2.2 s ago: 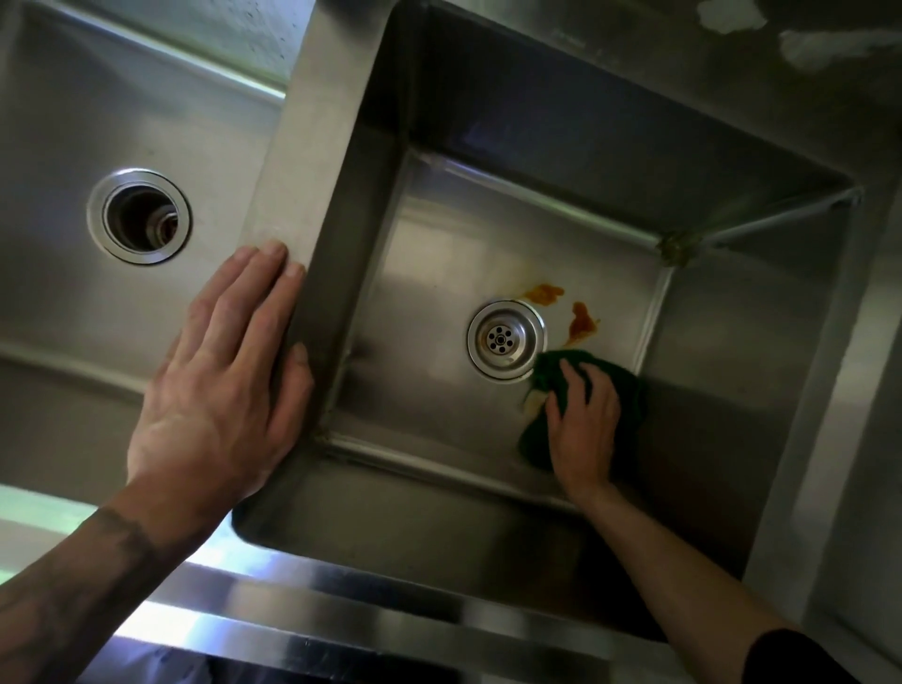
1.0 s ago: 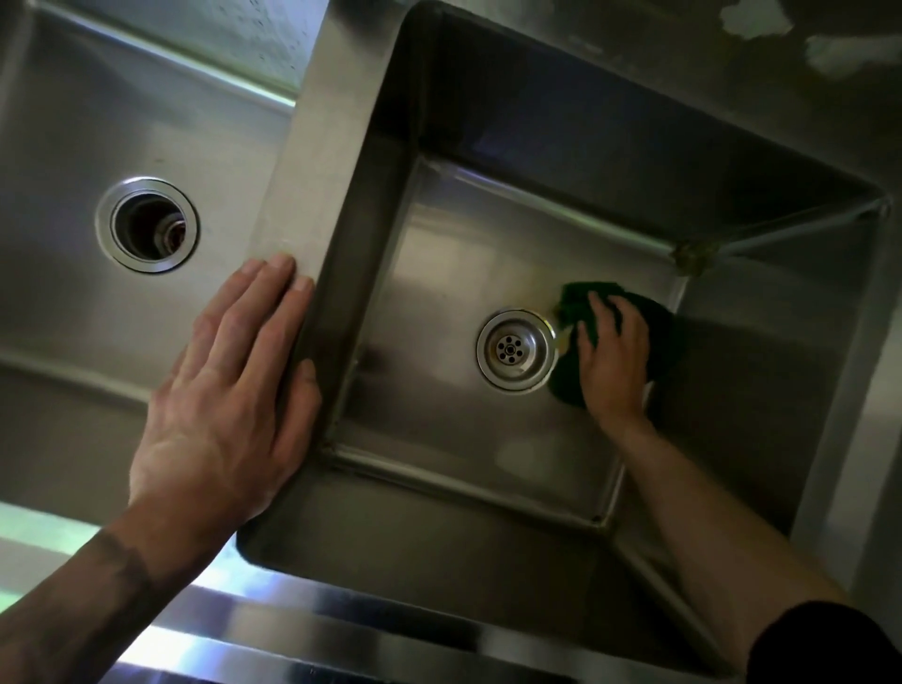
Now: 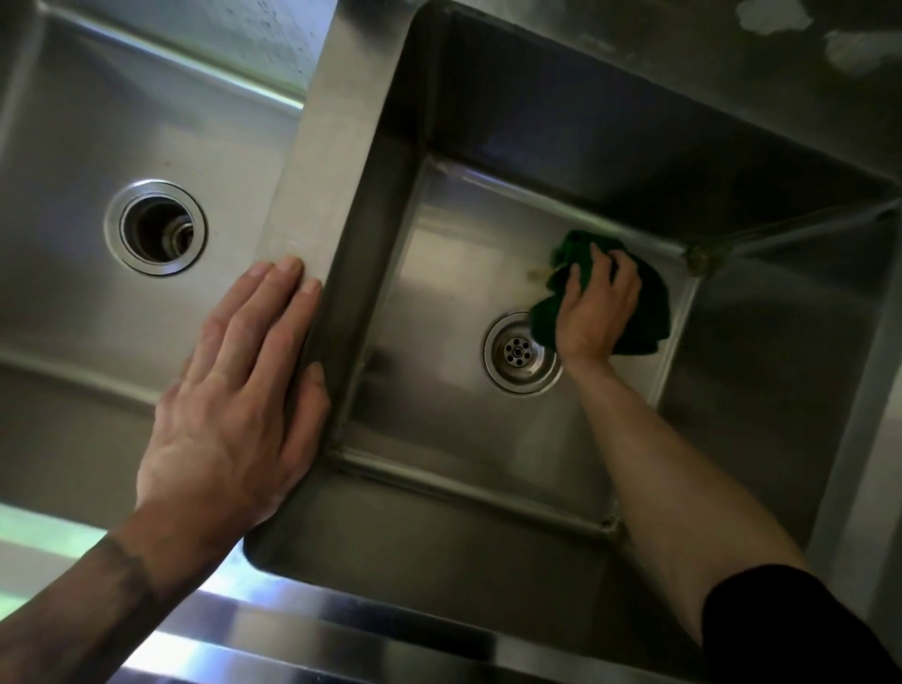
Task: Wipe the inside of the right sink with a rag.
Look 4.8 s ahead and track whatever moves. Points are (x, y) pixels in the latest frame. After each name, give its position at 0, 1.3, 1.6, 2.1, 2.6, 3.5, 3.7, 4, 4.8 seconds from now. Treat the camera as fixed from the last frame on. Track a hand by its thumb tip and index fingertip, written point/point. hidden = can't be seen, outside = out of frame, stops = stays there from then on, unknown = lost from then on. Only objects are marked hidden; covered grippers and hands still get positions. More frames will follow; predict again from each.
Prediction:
dark green rag: (602, 292) (547, 270) (602, 276) (536, 335) (517, 363) (505, 373) (542, 344) (518, 326) (521, 351)
right hand: (579, 269)/(596, 251) (520, 250)/(538, 224) (580, 259)/(595, 233) (511, 319)/(520, 297) (512, 345)/(516, 330) (496, 344)/(504, 347) (557, 301)/(553, 303) (504, 346)/(527, 316) (527, 324)/(536, 314)

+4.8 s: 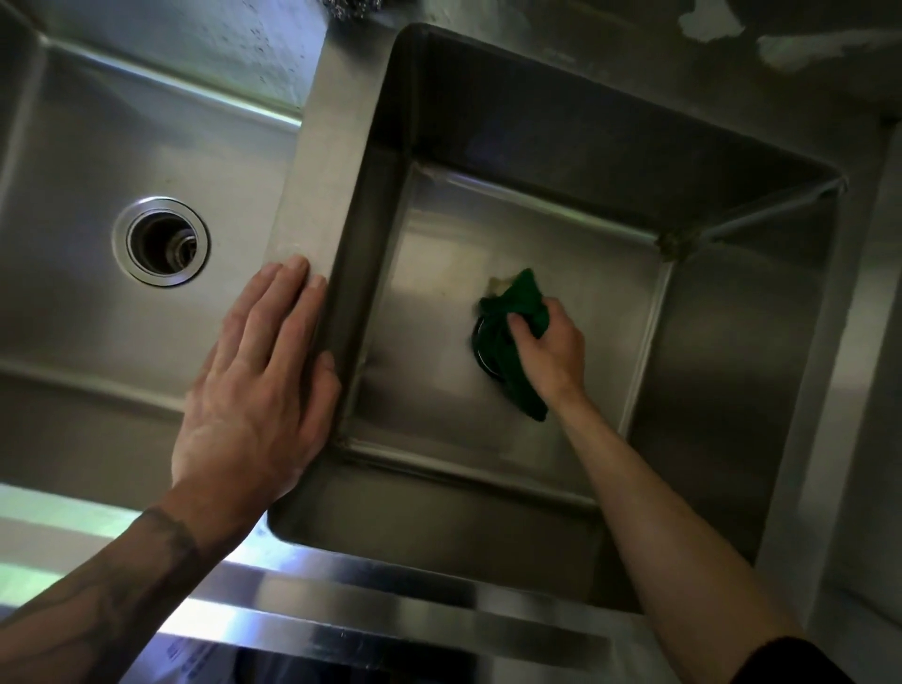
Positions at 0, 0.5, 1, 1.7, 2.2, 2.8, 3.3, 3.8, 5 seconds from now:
dark green rag: (512, 340) (503, 344) (465, 248) (392, 201) (401, 151) (391, 204) (388, 187) (389, 196) (369, 260)
left hand: (321, 350)/(307, 277) (329, 281)/(318, 227) (332, 275)/(322, 221) (329, 274)/(323, 221) (328, 272)/(323, 222) (329, 269)/(326, 223) (328, 263)/(326, 233) (331, 258)/(326, 222) (314, 282)/(316, 224)
right hand: (515, 314)/(523, 305) (496, 313)/(502, 307) (451, 249)/(475, 228) (421, 115)/(408, 136) (413, 82)/(407, 101) (399, 136)/(393, 151) (388, 145)/(385, 159) (382, 168)/(382, 175) (372, 243)/(363, 243)

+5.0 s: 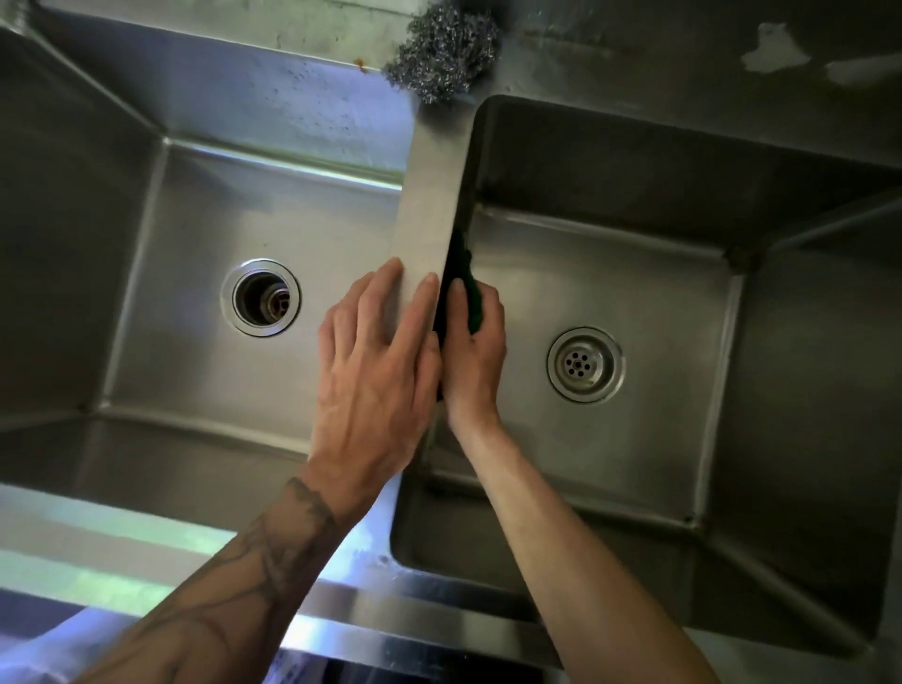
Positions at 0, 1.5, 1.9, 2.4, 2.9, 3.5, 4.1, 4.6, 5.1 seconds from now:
dark green rag: (455, 303) (448, 342) (444, 349) (443, 356) (441, 393) (431, 479) (444, 488) (448, 511) (462, 527)
left hand: (419, 330)/(416, 279) (401, 360)/(406, 304) (396, 362)/(405, 304) (397, 365)/(404, 304) (400, 367)/(405, 304) (398, 367)/(401, 309) (392, 518)/(360, 461) stops
right hand: (458, 288)/(448, 288) (455, 318)/(442, 318) (450, 320)/(438, 322) (443, 337)/(440, 336) (434, 354)/(434, 367) (413, 430)/(425, 433) (424, 474)/(426, 457) (419, 505)/(414, 496) (452, 516)/(450, 524)

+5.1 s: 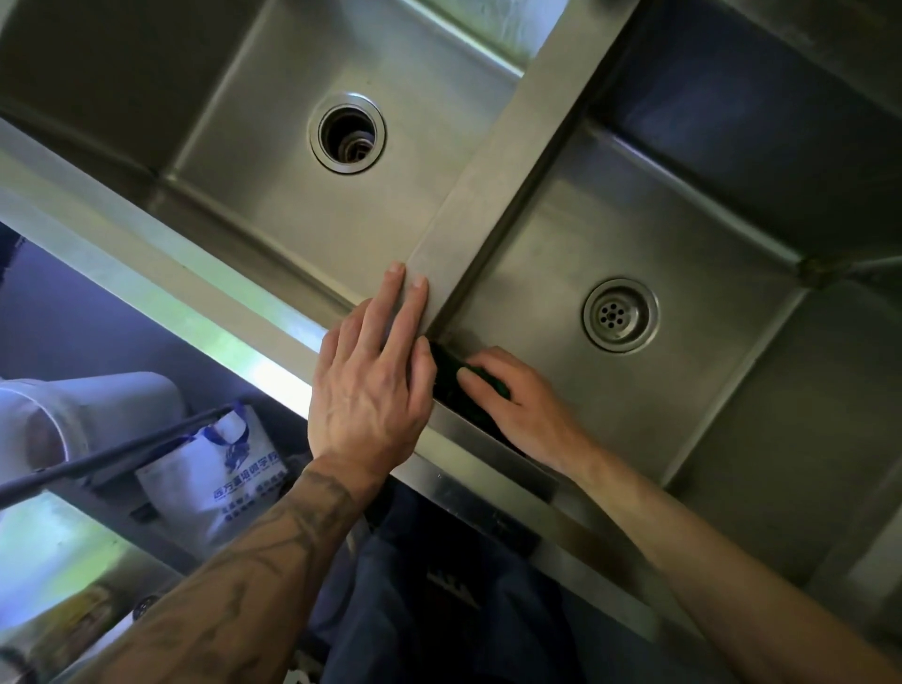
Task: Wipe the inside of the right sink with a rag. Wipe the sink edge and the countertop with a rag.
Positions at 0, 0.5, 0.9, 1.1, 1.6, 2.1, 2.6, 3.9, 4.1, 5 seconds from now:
dark green rag: (468, 386) (477, 394) (484, 402) (519, 418) (518, 412) (539, 435) (553, 441) (593, 460) (593, 467) (581, 456)
right hand: (464, 372)/(457, 382) (466, 386)/(458, 385) (483, 400)/(474, 400) (504, 403)/(497, 402) (510, 414)/(500, 416) (540, 433)/(529, 431) (553, 444)/(543, 439) (589, 457)/(581, 456) (586, 460)/(575, 459) (577, 448)/(575, 456)

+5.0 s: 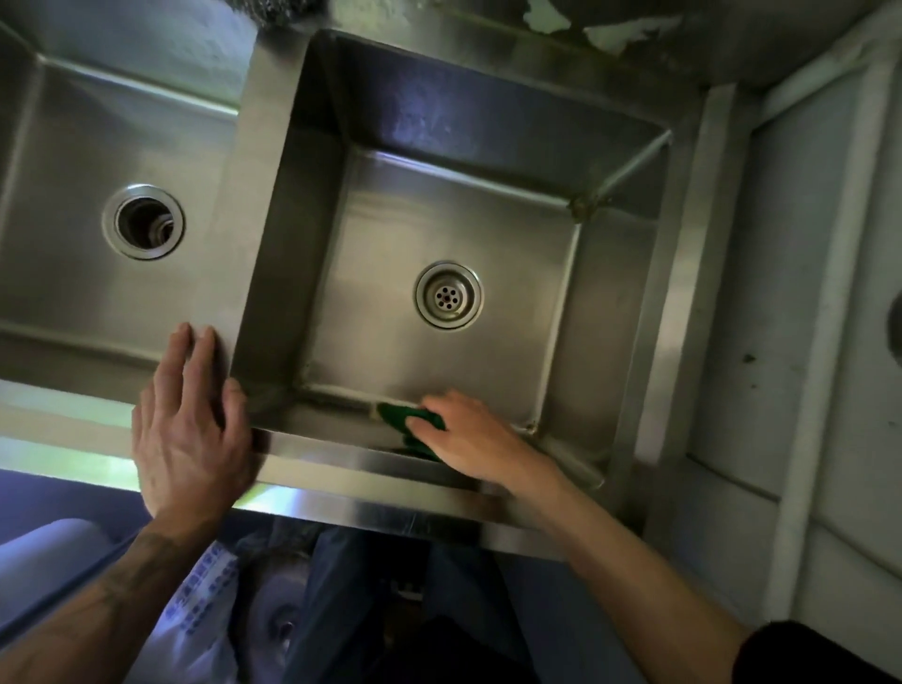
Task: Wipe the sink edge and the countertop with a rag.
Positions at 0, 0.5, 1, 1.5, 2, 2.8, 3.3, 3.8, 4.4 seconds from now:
dark green rag: (420, 424) (501, 391) (534, 409) (566, 416) (583, 410) (572, 395) (568, 362) (573, 348) (611, 285)
left hand: (233, 383)/(205, 331) (490, 401)/(494, 394) (546, 397)/(521, 400) (572, 401)/(548, 397) (587, 396)/(566, 399) (583, 376)/(545, 367) (582, 350)/(555, 350) (582, 331)/(555, 333) (619, 296)/(605, 283)
right hand: (410, 419)/(421, 427) (501, 377)/(499, 369) (594, 383)/(584, 368) (680, 342)/(714, 321) (667, 339)/(706, 315) stops

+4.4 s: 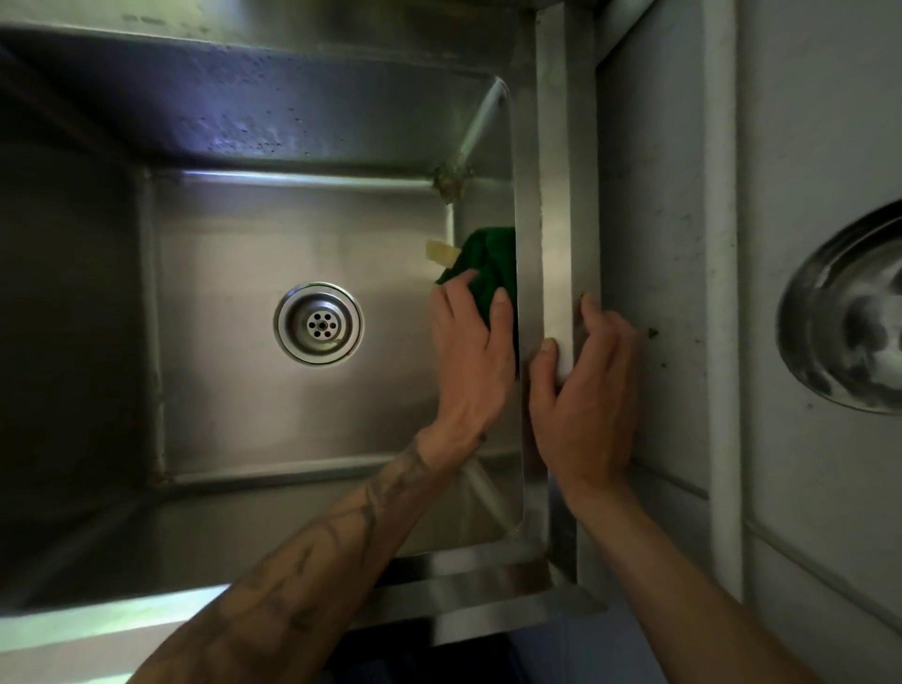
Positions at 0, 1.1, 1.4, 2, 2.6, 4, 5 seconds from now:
dark green rag: (483, 282) (473, 270) (468, 265) (476, 220) (468, 171) (486, 382) (561, 104)
left hand: (493, 295)/(478, 280) (477, 257)/(460, 263) (475, 259)/(456, 255) (479, 206)/(466, 213) (476, 167)/(460, 170) (485, 354)/(479, 361) (597, 139)/(581, 89)
right hand: (554, 339)/(591, 302) (548, 339)/(589, 302) (549, 339)/(589, 303) (549, 340)/(589, 303) (548, 340)/(587, 304) (551, 339)/(590, 301) (574, 403)/(607, 370)

